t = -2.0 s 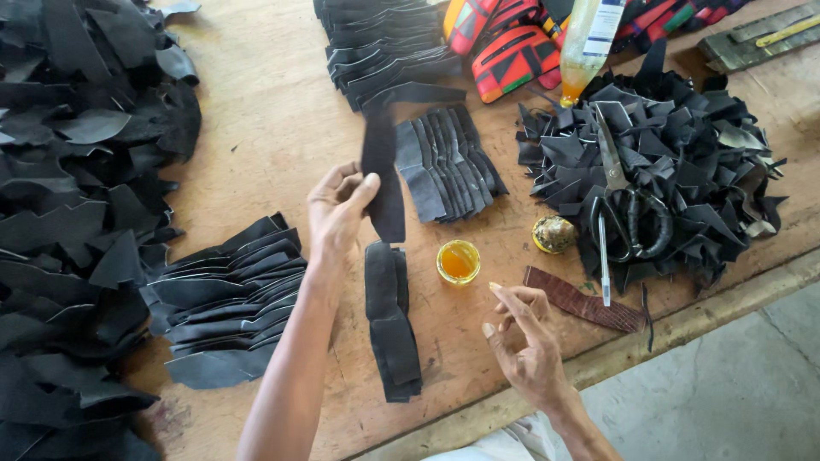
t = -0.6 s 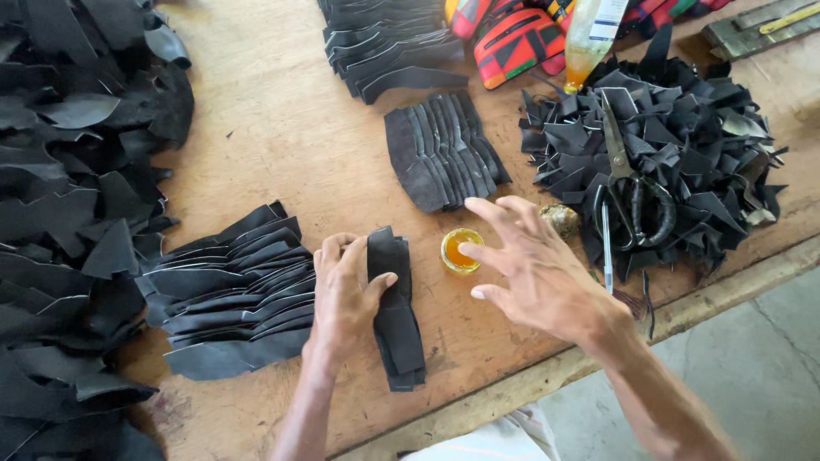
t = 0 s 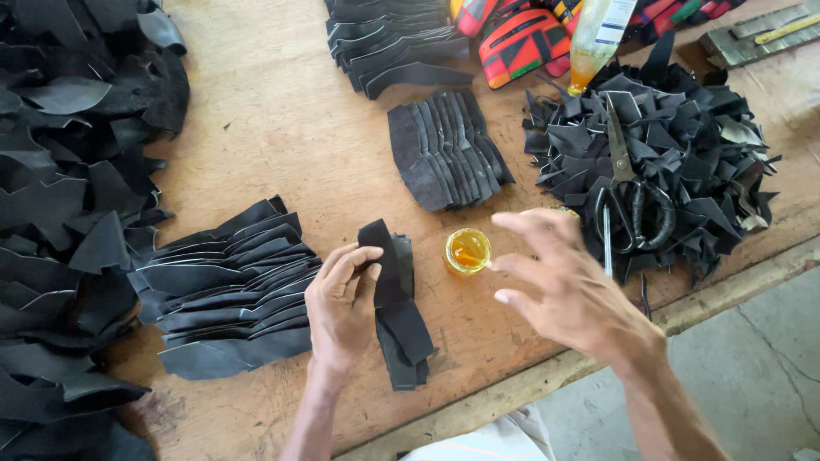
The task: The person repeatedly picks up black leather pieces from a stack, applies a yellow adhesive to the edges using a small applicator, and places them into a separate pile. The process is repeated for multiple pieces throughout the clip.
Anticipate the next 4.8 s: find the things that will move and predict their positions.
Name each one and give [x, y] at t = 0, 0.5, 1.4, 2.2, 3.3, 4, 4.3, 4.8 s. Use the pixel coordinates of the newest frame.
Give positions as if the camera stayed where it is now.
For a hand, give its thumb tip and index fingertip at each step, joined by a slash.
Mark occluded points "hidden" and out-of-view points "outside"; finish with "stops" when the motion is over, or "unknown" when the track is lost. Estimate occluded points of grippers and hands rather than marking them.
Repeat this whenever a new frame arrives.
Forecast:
black leather strip: [395, 292] [391, 281] [377, 340] [413, 343] [415, 340] [422, 349] [409, 335] [391, 313]
left hand: [377, 267]/[372, 250] [379, 280]/[365, 232] [375, 319]/[367, 260] [411, 338]/[409, 256] [414, 334]/[411, 249] [418, 348]/[419, 261] [408, 325]/[401, 246] [382, 299]/[376, 267]
right hand: [499, 298]/[497, 266] [486, 329]/[502, 269] [437, 380]/[440, 274] [445, 363]/[439, 301] [459, 323]/[437, 307] [448, 307]/[444, 244] [446, 354]/[424, 327] [487, 310]/[481, 264]

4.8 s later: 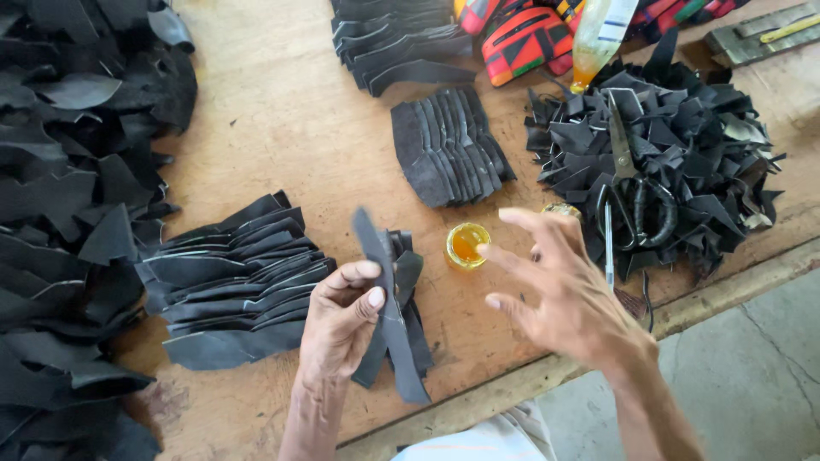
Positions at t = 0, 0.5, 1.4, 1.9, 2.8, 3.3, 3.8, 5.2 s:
black leather strip: [392, 307] [401, 285] [410, 267] [407, 260] [415, 265] [418, 269] [410, 263] [393, 298]
left hand: [383, 294]/[378, 263] [397, 308]/[389, 259] [412, 332]/[401, 234] [412, 317]/[398, 222] [417, 323]/[408, 232] [417, 332]/[413, 239] [412, 316]/[402, 230] [371, 353]/[372, 275]
right hand: [487, 305]/[481, 260] [476, 286]/[467, 248] [454, 361]/[442, 311] [453, 337]/[431, 319] [440, 313]/[428, 279] [455, 298]/[441, 263] [448, 332]/[423, 303] [482, 253]/[502, 184]

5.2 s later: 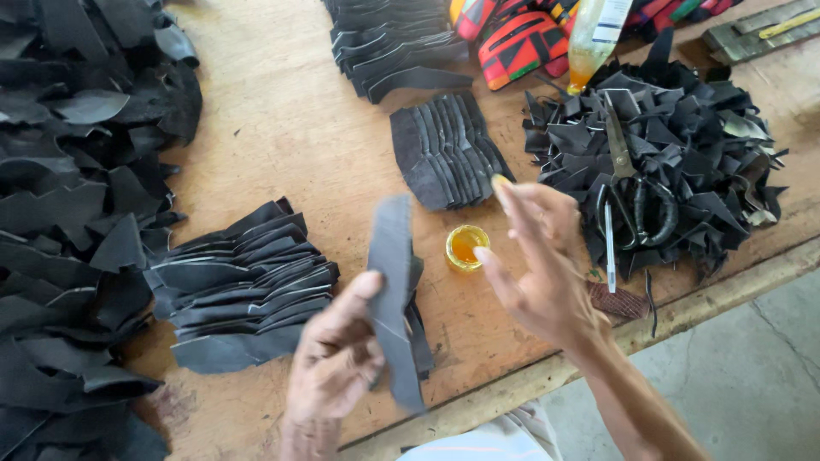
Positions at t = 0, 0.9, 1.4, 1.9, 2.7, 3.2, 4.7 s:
black leather strip: [393, 301] [398, 165] [403, 158] stops
black leather strip: hidden [382, 314] [382, 314] [387, 305] [398, 312] [415, 339] [424, 316]
left hand: [373, 355]/[374, 278] [390, 163]/[379, 145] [395, 160]/[374, 146] [392, 306]/[380, 272] [385, 301]/[382, 269] [415, 328]/[420, 272] [423, 316]/[411, 242]
right hand: [482, 254]/[499, 186] [493, 321]/[500, 279] [490, 326]/[496, 283] [491, 316]/[483, 261] [502, 298]/[491, 258] [453, 356]/[467, 254] [443, 341]/[437, 284]

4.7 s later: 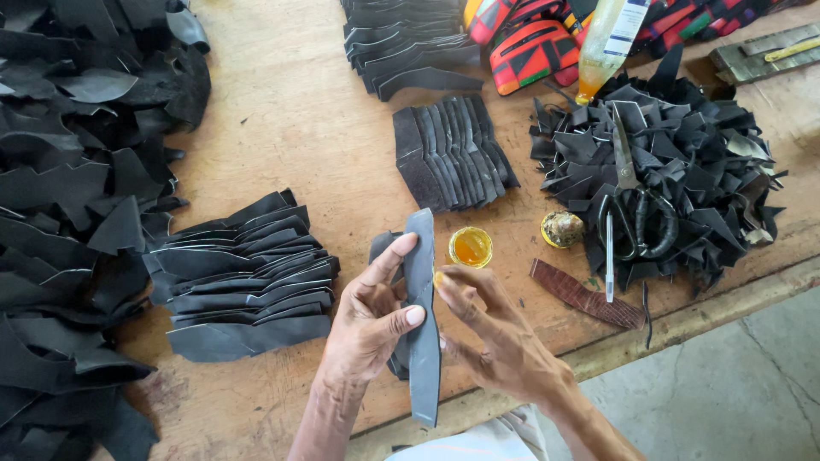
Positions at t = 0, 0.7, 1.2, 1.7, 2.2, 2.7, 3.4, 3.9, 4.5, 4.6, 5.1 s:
black leather strip: [422, 316] [412, 313] [407, 326] [401, 335] [401, 346] [407, 354] [402, 328] [390, 292] [402, 273] [406, 270] [417, 266]
left hand: [422, 316]/[413, 241] [416, 308]/[412, 244] [414, 309]/[415, 255] [403, 327]/[409, 264] [403, 339]/[412, 269] [405, 350]/[421, 280] [400, 318]/[400, 250] [387, 304]/[383, 272] [396, 307]/[391, 261] [400, 315]/[396, 260] [411, 325]/[410, 257]
right hand: [439, 341]/[437, 285] [470, 311]/[444, 294] [467, 311]/[433, 292] [451, 322]/[421, 309] [452, 327]/[425, 307] [440, 318]/[441, 257] [435, 373]/[413, 337] [472, 291]/[463, 251] [527, 298]/[568, 245] [531, 333]/[572, 270] [445, 388]/[437, 308]

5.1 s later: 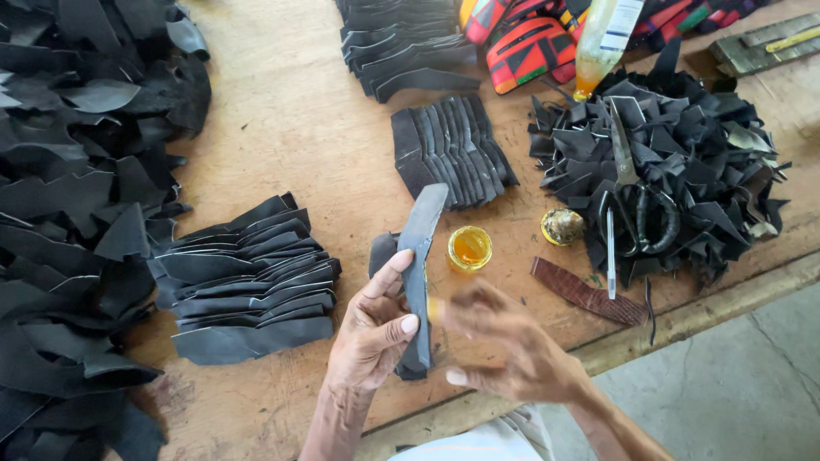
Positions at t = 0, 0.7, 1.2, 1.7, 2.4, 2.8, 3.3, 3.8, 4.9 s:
black leather strip: [418, 266] [414, 257] [415, 260] [414, 267] [421, 281] [421, 290] [406, 288] [369, 171] [405, 167]
left hand: [413, 324]/[410, 257] [415, 313]/[404, 239] [414, 319]/[408, 242] [414, 329]/[408, 248] [405, 311]/[414, 274] [405, 328]/[413, 264] [380, 321]/[374, 263] [355, 166]/[356, 164] [394, 194]/[372, 181]
right hand: [448, 387]/[438, 307] [443, 355]/[428, 322] [440, 342]/[427, 300] [433, 338]/[421, 293] [439, 320]/[415, 284] [440, 319]/[424, 282] [480, 266]/[511, 197] [501, 304]/[523, 254] [492, 313]/[506, 253]

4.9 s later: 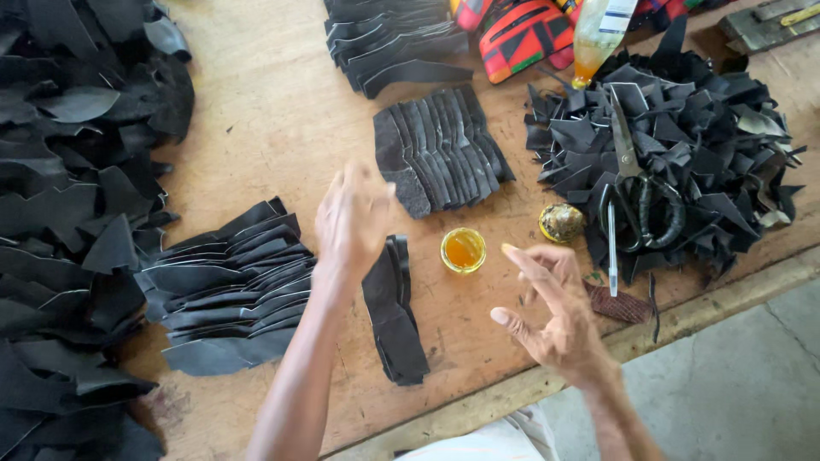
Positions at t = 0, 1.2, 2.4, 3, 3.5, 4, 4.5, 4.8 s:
black leather strip: [392, 315] [398, 328] [415, 352] [410, 352] [413, 360] [411, 324] [406, 340] [404, 345]
left hand: [388, 192]/[366, 179] [388, 299]/[384, 259] [411, 318]/[407, 246] [413, 323]/[411, 251] [418, 331]/[422, 256] [395, 311]/[396, 272] [400, 330]/[400, 273] [402, 337]/[407, 277]
right hand: [492, 313]/[505, 251] [476, 365]/[478, 281] [465, 330]/[435, 311] [459, 313]/[436, 286] [453, 314]/[434, 271] [497, 289]/[478, 241] [498, 292]/[488, 253] [491, 331]/[500, 242]

